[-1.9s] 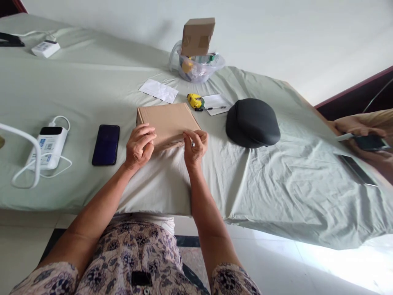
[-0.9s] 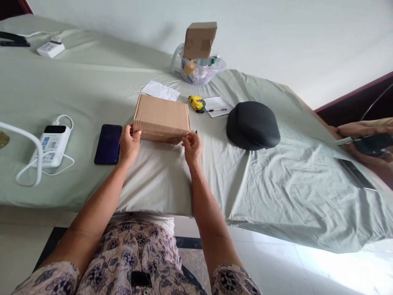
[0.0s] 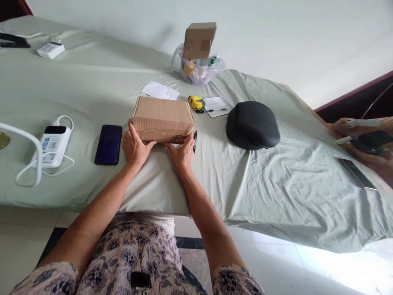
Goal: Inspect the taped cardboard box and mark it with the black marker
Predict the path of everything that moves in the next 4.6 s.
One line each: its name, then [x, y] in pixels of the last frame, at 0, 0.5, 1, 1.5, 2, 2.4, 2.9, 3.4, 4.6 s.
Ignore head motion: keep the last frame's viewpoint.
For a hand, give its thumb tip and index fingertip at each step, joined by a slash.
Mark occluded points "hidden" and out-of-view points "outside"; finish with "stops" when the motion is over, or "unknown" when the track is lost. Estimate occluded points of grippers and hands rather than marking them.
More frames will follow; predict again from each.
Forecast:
taped brown cardboard box: [163, 120] [163, 119] [164, 119] [164, 128] [163, 119] [164, 116] [162, 117] [162, 116] [156, 121]
left hand: [153, 142]/[128, 122] [158, 142]/[135, 119] [152, 134]/[134, 119] [141, 129]/[133, 120] [138, 133]/[136, 131] [143, 136]/[136, 130] [161, 139]/[133, 128] [144, 131]/[134, 124] [164, 149]/[167, 149]
right hand: [167, 143]/[190, 130] [164, 142]/[191, 128] [182, 138]/[191, 126] [195, 136]/[193, 133] [180, 143]/[180, 143] [180, 141]/[181, 143] [168, 139]/[184, 140] [189, 134]/[189, 138] [166, 142]/[171, 130]

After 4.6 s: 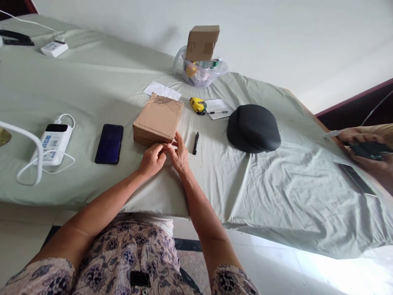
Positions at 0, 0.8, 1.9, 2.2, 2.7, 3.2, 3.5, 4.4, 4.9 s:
taped brown cardboard box: [158, 121] [156, 122] [169, 117] [164, 115] [164, 113] [163, 111] [166, 113] stops
left hand: [165, 150]/[168, 150] [141, 130]/[135, 124] [144, 138]/[143, 118] [144, 128]/[141, 116] [146, 132]/[140, 122] [144, 143]/[139, 127] [149, 145]/[142, 128] [151, 127]/[132, 106] [153, 109]/[151, 92]
right hand: [167, 142]/[172, 131] [165, 147]/[169, 137] [196, 141]/[192, 134] [180, 137]/[179, 135] [174, 144]/[173, 147] [172, 147]/[170, 147] [168, 147]/[172, 150] [171, 142]/[175, 147] [181, 137]/[181, 144]

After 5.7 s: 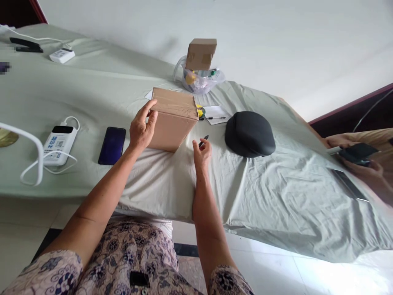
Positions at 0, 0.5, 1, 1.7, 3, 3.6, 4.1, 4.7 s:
black marker: [203, 142] [197, 135] [72, 120] [104, 121] [198, 145] [213, 143] stops
smartphone with dark blue screen: [112, 146] [112, 146] [112, 146] [112, 146] [121, 149] [124, 151] [131, 146] [157, 134]
left hand: [157, 111]/[157, 100] [156, 110]/[157, 102] [157, 126]/[152, 106] [153, 137]/[152, 129] [112, 141]/[114, 142] [116, 143]/[118, 142] [123, 140]/[121, 138] [142, 132]/[141, 129]
right hand: [194, 142]/[198, 140] [191, 143]/[214, 130] [156, 141]/[155, 131] [147, 132]/[146, 121] [188, 146]/[193, 141] [205, 143]/[208, 139] [209, 146]/[205, 142] [159, 173]/[154, 158]

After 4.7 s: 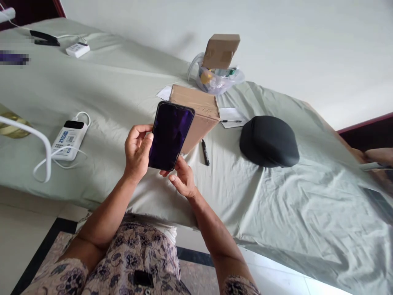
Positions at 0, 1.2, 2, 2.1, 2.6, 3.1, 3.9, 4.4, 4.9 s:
taped brown cardboard box: [195, 117] [195, 117] [195, 117] [190, 118] [193, 118] [187, 118] [184, 133] [187, 133] [187, 136]
smartphone with dark blue screen: [170, 136] hidden [114, 141] stops
right hand: [168, 178]/[164, 160] [200, 148]/[199, 143] [206, 152]/[208, 146] [204, 152]/[206, 142] [175, 151]/[196, 138] [188, 149]/[194, 139] [178, 158]/[180, 148] [178, 157]/[176, 149] [203, 144]/[200, 140]

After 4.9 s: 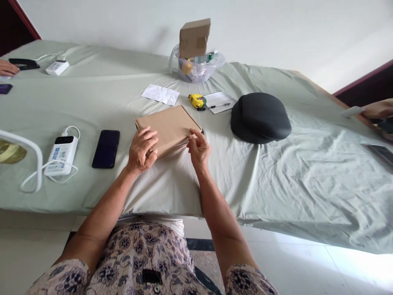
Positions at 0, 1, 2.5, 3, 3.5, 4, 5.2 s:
taped brown cardboard box: [168, 130] [162, 125] [166, 120] [167, 124] [168, 123] [167, 123] [163, 128]
left hand: [156, 150]/[159, 143] [141, 141]/[132, 124] [147, 137]/[133, 128] [140, 136]/[136, 127] [141, 136]/[139, 137] [143, 144]/[141, 145] [147, 134]/[137, 126]
right hand: [189, 135]/[187, 131] [185, 141]/[186, 139] [193, 138]/[195, 142] [198, 138]/[197, 140] [192, 138]/[191, 139] [188, 147]/[186, 147] [184, 139]/[189, 141]

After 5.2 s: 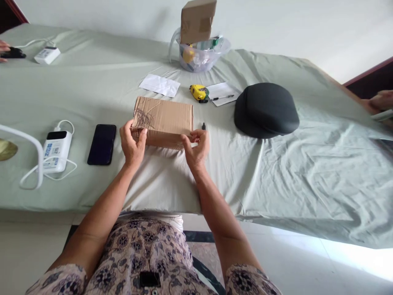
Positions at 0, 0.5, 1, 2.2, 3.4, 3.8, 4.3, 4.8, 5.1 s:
taped brown cardboard box: [162, 122] [163, 120] [158, 119] [168, 117] [176, 117] [175, 107] [171, 104] stops
left hand: [145, 129]/[134, 121] [162, 132]/[134, 120] [149, 131]/[140, 117] [153, 136]/[152, 123] [144, 145]/[142, 136] [147, 131]/[144, 124] [147, 131]/[146, 127] [147, 138]/[147, 137] [147, 139]/[147, 138]
right hand: [184, 134]/[190, 136] [176, 130]/[188, 132] [177, 138]/[174, 138] [194, 128]/[191, 133] [200, 147]/[202, 140] [200, 131]/[201, 116] [185, 128]/[185, 132] [181, 138]/[182, 140] [177, 140]/[182, 142]

